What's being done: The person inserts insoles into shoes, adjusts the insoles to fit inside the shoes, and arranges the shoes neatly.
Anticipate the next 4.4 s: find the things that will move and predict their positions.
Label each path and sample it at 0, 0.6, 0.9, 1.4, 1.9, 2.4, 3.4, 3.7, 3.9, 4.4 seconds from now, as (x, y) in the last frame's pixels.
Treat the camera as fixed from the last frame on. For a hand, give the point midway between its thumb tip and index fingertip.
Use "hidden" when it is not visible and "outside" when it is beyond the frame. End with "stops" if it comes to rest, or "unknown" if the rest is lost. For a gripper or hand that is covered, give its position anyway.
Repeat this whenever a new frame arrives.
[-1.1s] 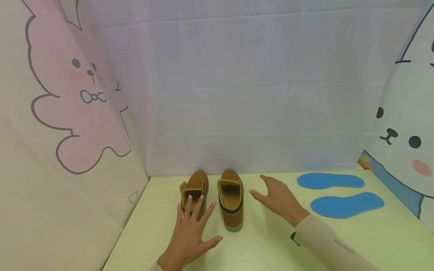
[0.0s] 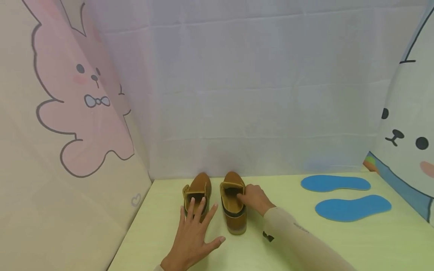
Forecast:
brown leather shoe: (234, 202) (235, 202) (240, 203) (253, 201) (256, 199) stops
left hand: (218, 221) (219, 221) (219, 220) (222, 221) (229, 224) (247, 219) (260, 195) (258, 185) (256, 183) (250, 181)
right hand: (241, 198) (245, 200) (251, 196) (265, 192) (267, 188) stops

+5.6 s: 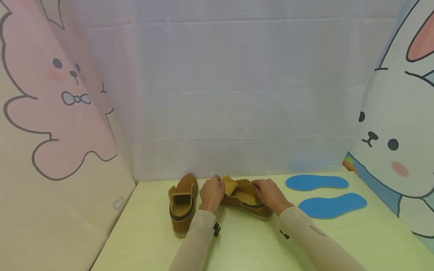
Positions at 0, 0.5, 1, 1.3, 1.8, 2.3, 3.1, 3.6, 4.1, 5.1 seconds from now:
left hand: (221, 180) (231, 186) (236, 189) (236, 191) (235, 195) (238, 196) (237, 199) stops

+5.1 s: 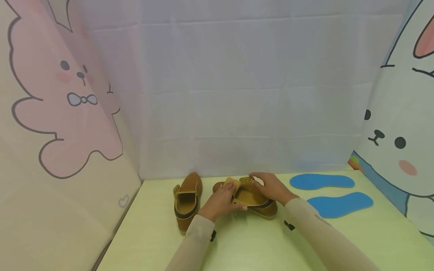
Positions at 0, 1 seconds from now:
right hand: (250, 179) (296, 166)

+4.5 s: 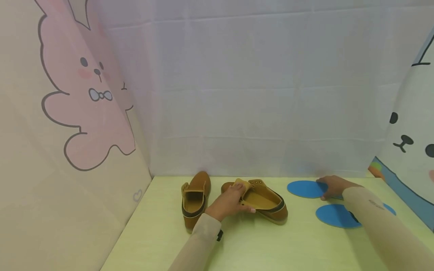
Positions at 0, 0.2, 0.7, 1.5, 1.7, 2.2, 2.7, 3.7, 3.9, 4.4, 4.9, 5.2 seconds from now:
blue insole: (321, 190) (321, 189) (318, 188) (315, 184) (314, 183) (311, 180) (304, 177) (280, 188) (277, 191) (267, 193) (263, 194) (260, 194)
right hand: (319, 191) (319, 190) (315, 189) (310, 184) (309, 183) (307, 183) (298, 180) (284, 193) (283, 195) (276, 195) (270, 194) (267, 195)

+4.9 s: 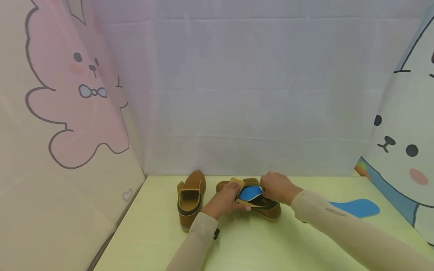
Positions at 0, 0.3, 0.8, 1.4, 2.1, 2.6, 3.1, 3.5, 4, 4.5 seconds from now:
blue insole: (258, 192) (256, 192) (252, 193) (248, 193) (245, 193) (244, 193) (243, 194) hidden hidden hidden
right hand: (265, 192) (262, 193) (259, 194) (254, 195) (248, 194) (247, 194) (244, 194) stops

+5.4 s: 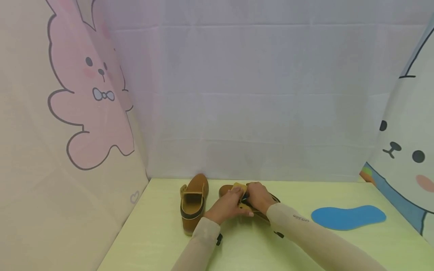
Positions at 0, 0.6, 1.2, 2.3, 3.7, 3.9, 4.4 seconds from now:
blue insole: hidden (245, 199) (247, 199) (249, 199) (253, 201) stops
right hand: (248, 198) (245, 200) (250, 204) (257, 208) (263, 210) stops

